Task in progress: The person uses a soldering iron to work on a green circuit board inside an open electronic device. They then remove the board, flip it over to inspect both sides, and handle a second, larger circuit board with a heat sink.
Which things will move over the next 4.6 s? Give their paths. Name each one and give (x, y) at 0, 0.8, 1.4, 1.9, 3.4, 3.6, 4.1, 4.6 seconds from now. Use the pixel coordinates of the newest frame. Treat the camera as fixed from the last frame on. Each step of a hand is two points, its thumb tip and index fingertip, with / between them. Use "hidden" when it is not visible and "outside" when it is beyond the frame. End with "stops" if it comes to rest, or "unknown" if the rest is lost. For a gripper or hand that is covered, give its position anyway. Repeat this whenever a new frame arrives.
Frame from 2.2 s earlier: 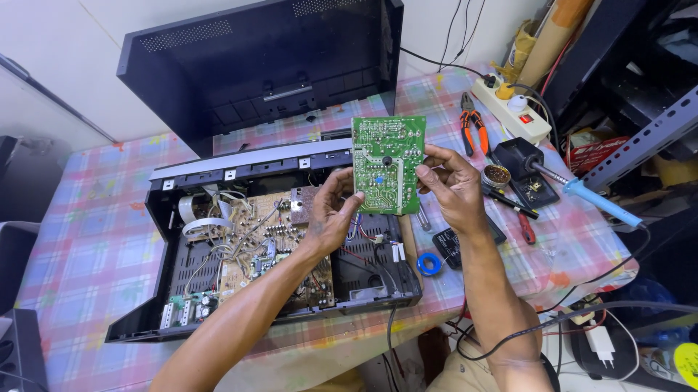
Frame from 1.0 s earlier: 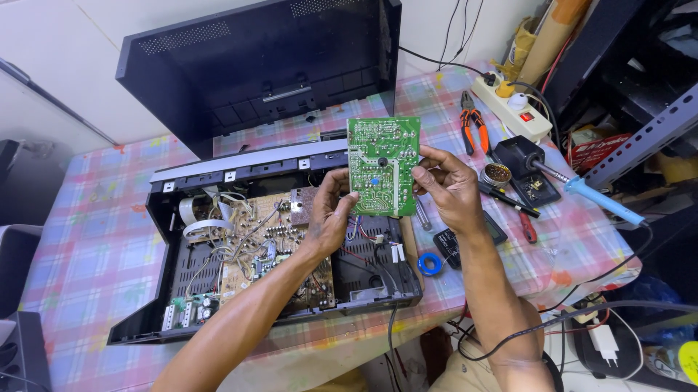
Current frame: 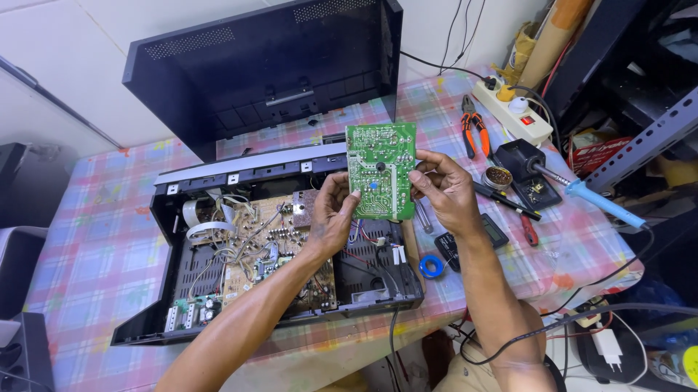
green and tan circuit board with heat sink: (382, 170) (381, 171) (381, 170) (382, 170) (376, 189) (376, 190) (375, 195) (376, 196)
left hand: (356, 192)/(357, 181) (354, 193)/(355, 180) (355, 192)/(356, 179) (356, 192)/(358, 178) (354, 191)/(351, 207) (353, 193)/(350, 208) stops
right hand: (410, 173)/(414, 152) (410, 173)/(414, 153) (410, 173)/(413, 153) (411, 175)/(416, 153) (403, 187)/(404, 165) (404, 189)/(404, 165) stops

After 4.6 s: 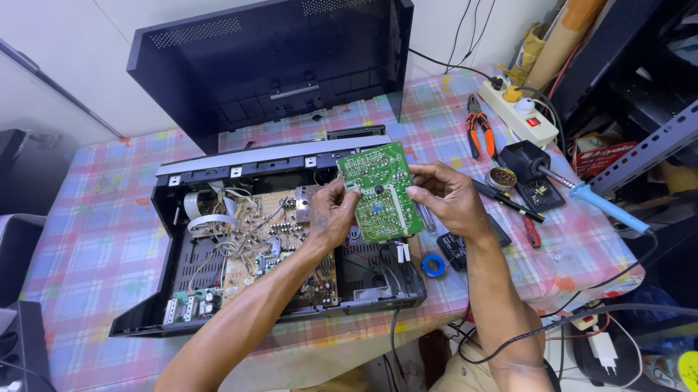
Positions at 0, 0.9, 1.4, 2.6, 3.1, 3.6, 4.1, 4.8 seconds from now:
green and tan circuit board with heat sink: (381, 193) (402, 176) (396, 178) (386, 177) (384, 169) (386, 167) (403, 167) (406, 165)
left hand: (353, 194)/(349, 208) (364, 203)/(376, 185) (365, 192)/(368, 190) (358, 182)/(358, 185) (360, 185)/(358, 185) (377, 220)/(394, 190) (390, 228)/(399, 204) (397, 222)/(403, 186)
right hand: (408, 190)/(407, 168) (429, 177)/(433, 156) (422, 180)/(426, 159) (413, 178)/(420, 159) (392, 196)/(420, 146) (402, 192)/(392, 157) (448, 165)/(404, 161) (458, 164)/(403, 149)

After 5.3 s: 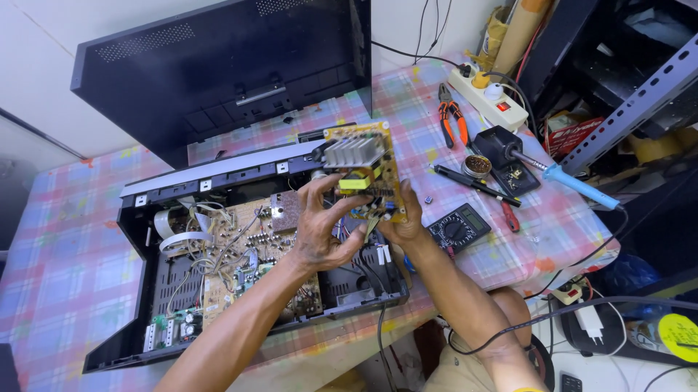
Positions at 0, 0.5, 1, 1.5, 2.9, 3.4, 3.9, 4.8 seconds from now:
green and tan circuit board with heat sink: (365, 172) (348, 178) (344, 182) (337, 184) (336, 183) (337, 183) (336, 182) (392, 158)
left hand: (364, 224)/(369, 200) (363, 215)/(361, 212) (353, 213)/(351, 212) (351, 214)/(345, 214) (351, 215)/(354, 209) (352, 216)/(356, 213) (353, 219)/(356, 212) (363, 213)/(354, 179)
right hand: (409, 175)/(367, 163) (390, 179)/(348, 179) (388, 184)/(359, 170) (369, 188)/(342, 170) (375, 185)/(349, 171) (374, 187)/(354, 163) (387, 186)/(355, 214) (435, 159)/(381, 147)

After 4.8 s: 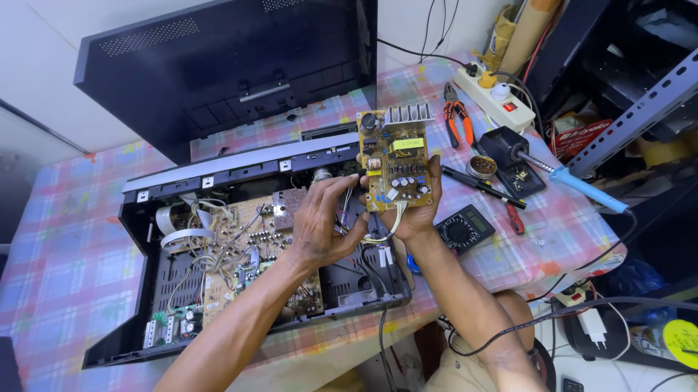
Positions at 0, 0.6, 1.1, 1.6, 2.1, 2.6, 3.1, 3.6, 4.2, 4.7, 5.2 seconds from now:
green and tan circuit board with heat sink: (396, 158) (396, 158) (393, 158) (386, 163) (384, 164) (388, 160) (377, 170) (384, 177) (385, 178) (384, 177) (376, 171)
left hand: (365, 213)/(356, 179) (346, 202)/(326, 155) (346, 189)/(345, 172) (361, 201)/(361, 193) (363, 202)/(361, 204) (364, 204)/(363, 193) (350, 193)/(335, 170) (355, 201)/(347, 183) (357, 205)/(351, 190) (357, 202)/(349, 188) (346, 191)/(329, 173)
right hand: (439, 159)/(385, 146) (439, 164)/(388, 146) (435, 163)/(390, 147) (430, 167)/(394, 144) (430, 166)/(388, 147) (429, 162)/(389, 143) (427, 169)/(387, 168) (433, 175)/(391, 186) (434, 180)/(388, 159) (437, 178)/(393, 160) (421, 164)/(384, 171)

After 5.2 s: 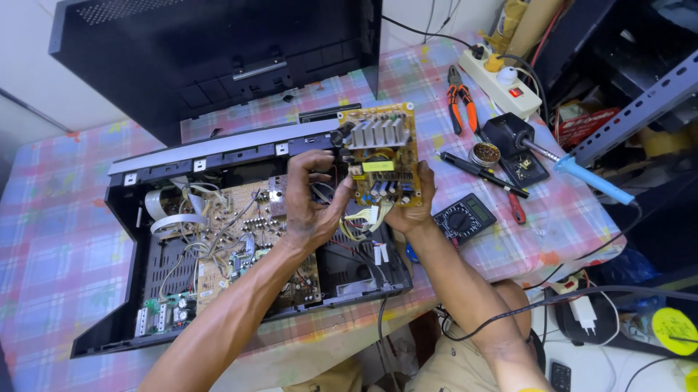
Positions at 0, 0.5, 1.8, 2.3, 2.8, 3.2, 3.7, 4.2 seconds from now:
green and tan circuit board with heat sink: (378, 156) (365, 163) (344, 161) (324, 161) (327, 159) (329, 160) (327, 162) (310, 173)
left hand: (346, 177)/(329, 158) (359, 188)/(344, 159) (321, 174)/(330, 156) (284, 174)/(298, 153) (319, 175)/(315, 149) (326, 181)/(310, 153) (323, 185)/(314, 159) (302, 186)/(293, 166)
right hand: (427, 149)/(388, 156) (396, 177)/(371, 155) (339, 209)/(379, 155) (327, 224)/(370, 153) (333, 220)/(370, 162) (333, 218)/(369, 165) (329, 218)/(362, 170) (325, 221)/(337, 180)

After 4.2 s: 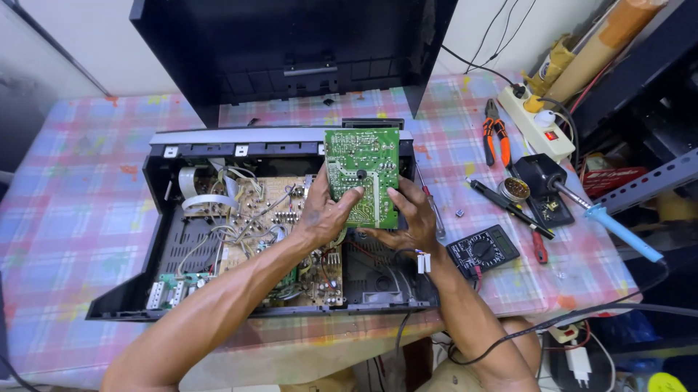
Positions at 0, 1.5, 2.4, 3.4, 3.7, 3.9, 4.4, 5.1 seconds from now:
left hand: (354, 188)/(347, 168) (344, 185)/(346, 150) (342, 194)/(347, 164) (349, 191)/(354, 155) (354, 192)/(353, 155) (356, 191)/(352, 152) (350, 188)/(352, 152) (359, 185)/(357, 160)
right hand: (364, 227)/(389, 189) (365, 223)/(398, 178) (364, 220)/(395, 179) (368, 223)/(430, 176) (367, 223)/(430, 177) (367, 223)/(428, 177) (365, 222)/(431, 177) (363, 222)/(380, 188)

